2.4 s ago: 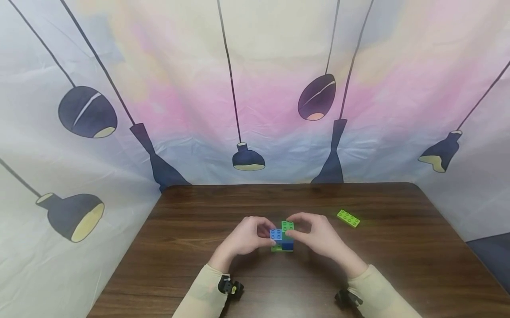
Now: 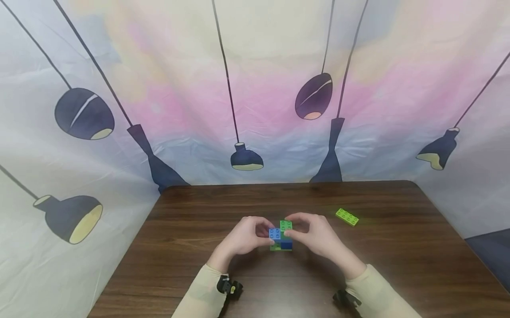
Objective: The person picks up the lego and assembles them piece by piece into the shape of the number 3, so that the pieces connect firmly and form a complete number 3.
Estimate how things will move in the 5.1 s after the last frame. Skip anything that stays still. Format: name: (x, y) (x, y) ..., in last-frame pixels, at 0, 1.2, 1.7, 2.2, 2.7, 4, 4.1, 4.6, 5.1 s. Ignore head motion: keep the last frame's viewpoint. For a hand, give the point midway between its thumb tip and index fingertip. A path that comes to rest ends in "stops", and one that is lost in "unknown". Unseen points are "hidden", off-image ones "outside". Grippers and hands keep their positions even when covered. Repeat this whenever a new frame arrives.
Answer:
right hand: (279, 227) (282, 229) (284, 229) (295, 222) (307, 215) (328, 208) (329, 208) (339, 210) (342, 214)

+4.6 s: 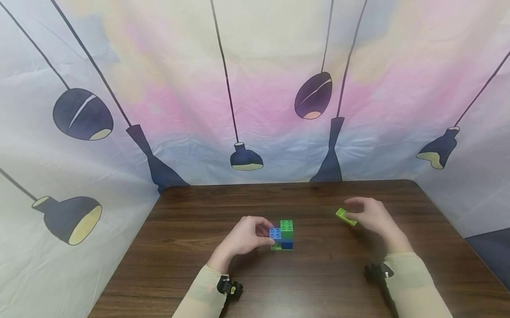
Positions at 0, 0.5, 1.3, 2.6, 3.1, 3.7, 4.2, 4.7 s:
flat lime green lego plate: (346, 216) (346, 216) (347, 216) (347, 217) (347, 215) (346, 215) (335, 206) (317, 205)
right hand: (339, 210) (342, 214) (346, 221) (348, 222) (349, 221) (347, 219) (335, 212) (316, 209)

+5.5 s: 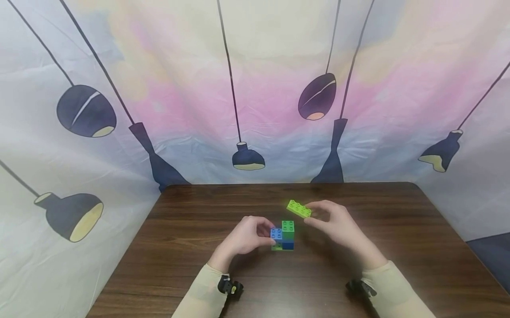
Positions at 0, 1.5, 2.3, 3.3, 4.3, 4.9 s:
flat lime green lego plate: (299, 208) (283, 222) stops
right hand: (299, 215) (283, 225) stops

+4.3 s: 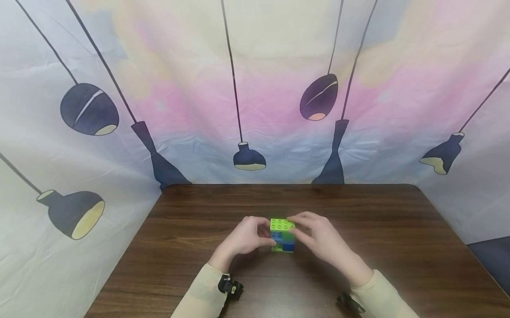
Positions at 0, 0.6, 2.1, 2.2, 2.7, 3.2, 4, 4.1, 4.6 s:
right hand: (282, 226) (282, 226) (282, 228) (282, 228) (282, 226) (283, 226) (287, 237) stops

